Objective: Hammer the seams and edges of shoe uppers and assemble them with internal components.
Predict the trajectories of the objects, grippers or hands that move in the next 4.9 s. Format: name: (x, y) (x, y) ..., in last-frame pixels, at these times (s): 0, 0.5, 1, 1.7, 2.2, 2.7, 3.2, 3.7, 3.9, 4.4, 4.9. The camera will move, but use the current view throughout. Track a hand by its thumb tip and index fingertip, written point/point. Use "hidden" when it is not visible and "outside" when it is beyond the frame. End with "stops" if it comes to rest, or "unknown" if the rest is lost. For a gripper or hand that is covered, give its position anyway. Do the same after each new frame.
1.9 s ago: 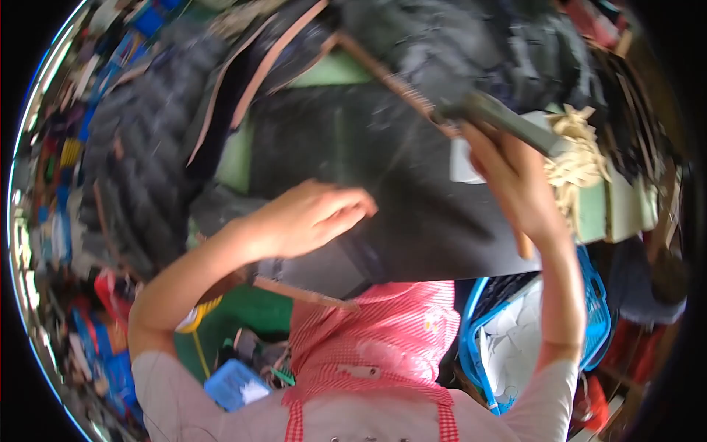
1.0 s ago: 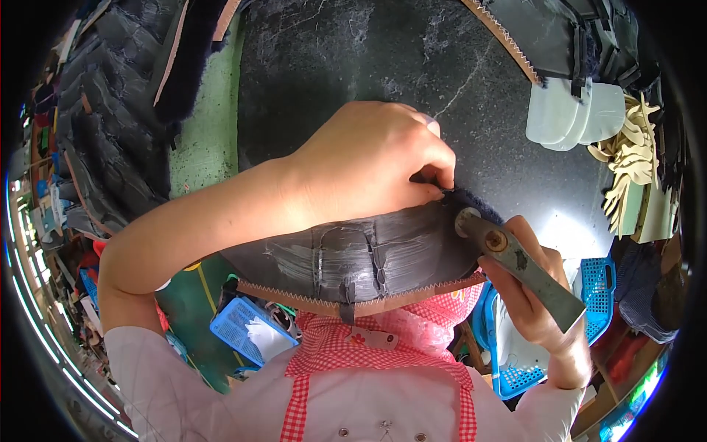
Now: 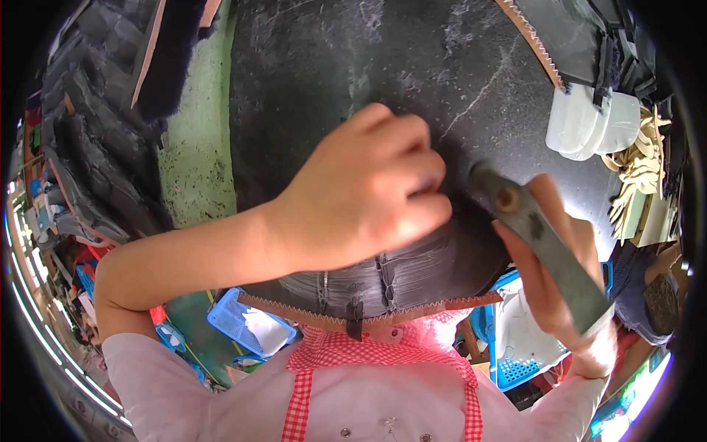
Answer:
metal hammer with wooden handle: (538, 238) (499, 266) (487, 275) (476, 240) (439, 280) (459, 252) (436, 254) (446, 245) (431, 243) (410, 243) (383, 254)
dark shoe upper with brown trim: (359, 274) (360, 274) (360, 285) (350, 276) (356, 276) (359, 275) (352, 275) (349, 274) (350, 274) (345, 279) (334, 278)
left hand: (411, 216)/(427, 208) (386, 223)/(400, 201) (388, 232)/(396, 231) (351, 220)/(363, 211) (347, 230)/(352, 218) (341, 234)/(356, 224) (327, 229)/(330, 213) (320, 233)/(324, 229) (316, 227)/(326, 226) (305, 237)/(306, 230) (290, 239)/(287, 228)
right hand: (500, 239)/(506, 225) (476, 248)/(477, 234) (455, 251)/(458, 240) (435, 263)/(437, 235) (428, 267)/(431, 241) (417, 255)/(419, 235) (409, 264)/(406, 245) (394, 246)/(385, 228) (386, 245)/(376, 225) (379, 249)/(368, 230) (364, 255)/(353, 228)

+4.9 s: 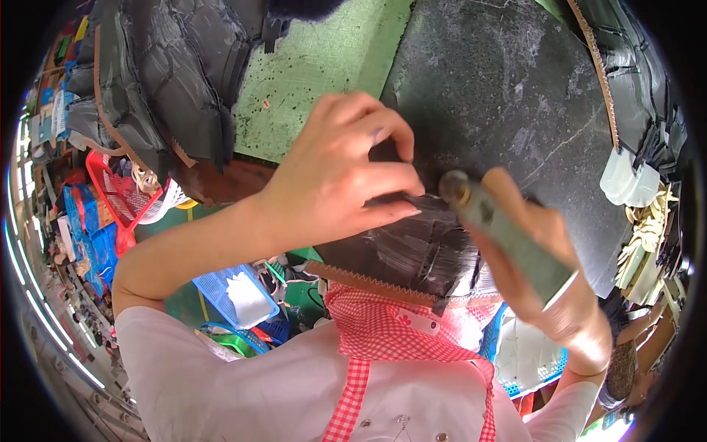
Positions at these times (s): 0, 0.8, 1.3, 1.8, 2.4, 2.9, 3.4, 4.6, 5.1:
metal hammer with wooden handle: (503, 232) (588, 257) (566, 257) (580, 243) (564, 244) (548, 246) (540, 253) (663, 135) (652, 96)
dark shoe upper with brown trim: (442, 249) (524, 250) (517, 255) (519, 255) (512, 254) (499, 251) (497, 253) outside outside
dark shoe upper with brown trim: (623, 77) (623, 77) (623, 77) (623, 77) (623, 77) (623, 77) (623, 77) (623, 77) (658, 179)
left hand: (398, 200)/(410, 187) (494, 205)/(520, 191) (496, 213)/(520, 212) (471, 209)/(492, 204) (460, 205)/(480, 195) (455, 195)/(472, 180) (462, 204)/(465, 206) unknown
right hand: (480, 231)/(484, 204) (562, 256)/(570, 236) (544, 251)/(549, 233) (555, 236)/(559, 220) (524, 239)/(532, 215) (523, 237)/(526, 217) (521, 229)/(528, 217) (638, 125)/(650, 118) (639, 88)/(634, 94)

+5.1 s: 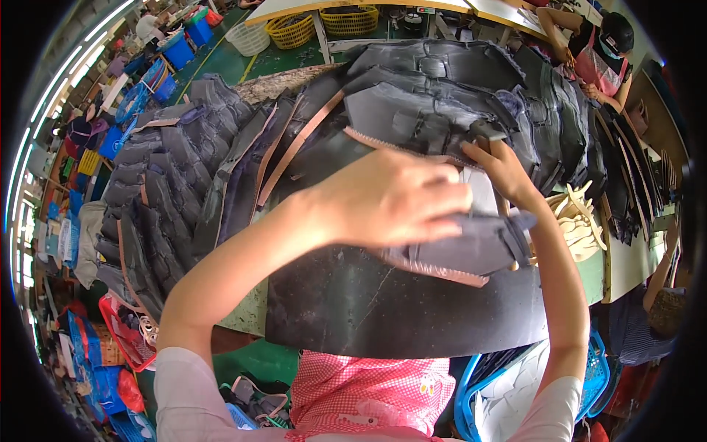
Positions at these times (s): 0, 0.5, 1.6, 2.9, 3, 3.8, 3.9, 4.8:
metal hammer with wooden handle: (489, 135) (438, 338) (407, 301) (393, 336) (387, 344) (444, 306) (449, 323) (442, 324)
dark shoe upper with brown trim: (436, 238) (351, 346) (328, 357) (333, 368) (333, 369) (347, 361) (368, 356) (372, 357)
dark shoe upper with brown trim: (429, 125) (470, 128) stops
left hand: (444, 229)/(445, 207) (357, 326)/(364, 298) (351, 321)/(357, 310) (344, 335)/(344, 328) (342, 336)/(342, 328) (356, 325)/(355, 319) (378, 320)/(377, 313) (368, 331)/(374, 324)
right hand: (468, 147)/(478, 151) (424, 342)/(430, 335) (389, 314)/(385, 306) (381, 331)/(370, 319) (382, 333)/(369, 321) (415, 336)/(409, 309) (421, 337)/(422, 321) (414, 332)/(416, 316)

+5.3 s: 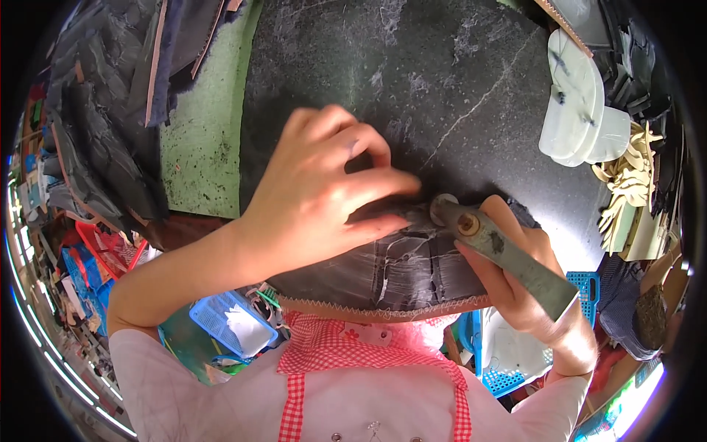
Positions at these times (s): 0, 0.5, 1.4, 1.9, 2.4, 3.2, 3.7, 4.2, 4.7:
metal hammer with wooden handle: (506, 252) (490, 262) (493, 251) (469, 240) (451, 244) (515, 268) (507, 277) (510, 273) (540, 224)
dark shoe upper with brown trim: (409, 260) (405, 263) (402, 262) (391, 262) (380, 267) (446, 255) (447, 251) (443, 253) (451, 255)
left hand: (383, 224)/(399, 205) (387, 221)/(400, 206) (354, 217)/(368, 214) (351, 230)/(356, 221) (331, 235)/(337, 224) (414, 206)/(415, 195) (414, 148)/(416, 137) (412, 204)/(419, 184) (407, 223)/(419, 214)
right hand: (462, 253)/(470, 230) (467, 243)/(471, 224) (435, 255)/(435, 225) (433, 242)/(427, 223) (417, 244)/(412, 221) (477, 259)/(484, 243) (476, 267)/(485, 252) (476, 262)/(485, 249) (482, 236)/(485, 222)

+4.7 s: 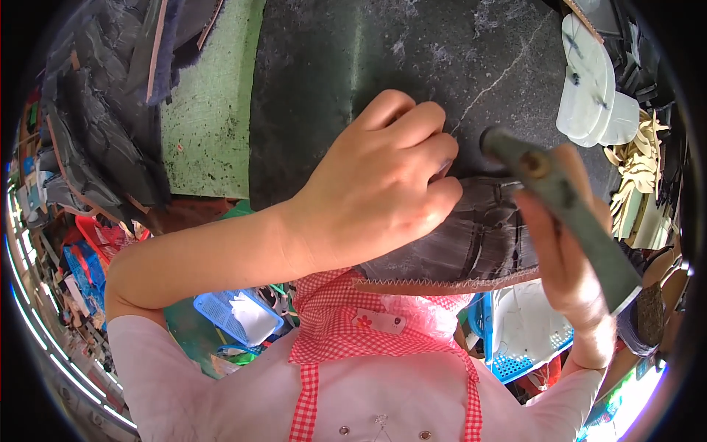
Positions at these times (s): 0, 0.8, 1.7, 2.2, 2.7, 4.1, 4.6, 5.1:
metal hammer with wooden handle: (563, 204) (524, 218) (487, 231) (466, 246) (574, 101) outside outside outside
dark shoe upper with brown trim: (475, 234) (462, 242) (443, 242) (439, 248) (504, 243) (151, 33) stops
dark shoe upper with brown trim: (602, 15) (602, 15) (602, 15) (602, 15) (602, 15) (546, 31) (481, 33) (527, 111)
left hand: (429, 201)/(442, 192) (382, 193)/(397, 181) (368, 201)/(367, 184) (375, 207)/(377, 205) (429, 241)/(474, 212) outside (507, 31)/outside (569, 143)/(581, 104)
right hand: (507, 216)/(510, 201) (470, 229)/(473, 206) (450, 228)/(445, 205) (451, 218)/(450, 202) (528, 113)/(526, 91) outside outside outside

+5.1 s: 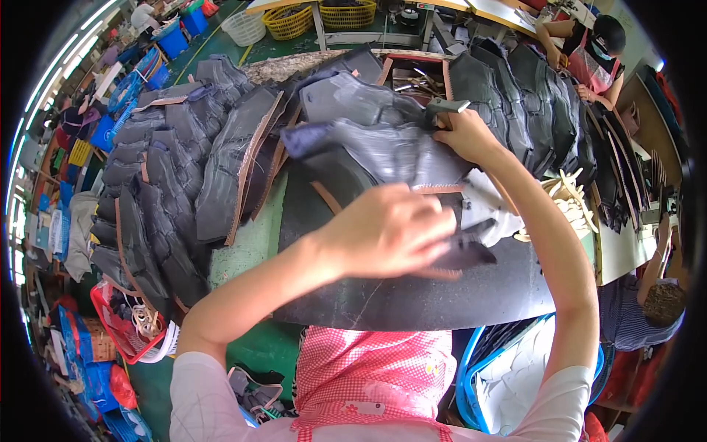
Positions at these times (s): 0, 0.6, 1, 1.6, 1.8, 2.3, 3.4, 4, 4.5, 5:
metal hammer with wooden handle: (450, 110) (464, 287) (453, 333) (434, 326) (454, 297) (434, 310) (402, 334) (404, 312) (395, 317) (394, 300)
dark shoe upper with brown trim: (414, 243) (349, 333) (340, 337) (335, 340) stops
stack of dark shoe uppers: (370, 130) (440, 155) stops
left hand: (439, 250)/(431, 229) (379, 310)/(391, 282) (385, 298)/(391, 290) (376, 301)/(383, 294) (372, 306)/(380, 297) (362, 305)/(367, 293) (337, 305)/(342, 299) (333, 316)/(338, 306) (330, 315)/(330, 305) (324, 318)/(322, 311)
right hand: (435, 138)/(443, 125) (439, 296)/(445, 285) (433, 332)/(439, 323) (418, 323)/(420, 303) (418, 311)/(418, 294) (409, 320)/(410, 308) (387, 326)/(385, 313) (382, 318)/(382, 305) (377, 321)/(373, 312) (371, 311)/(372, 301)

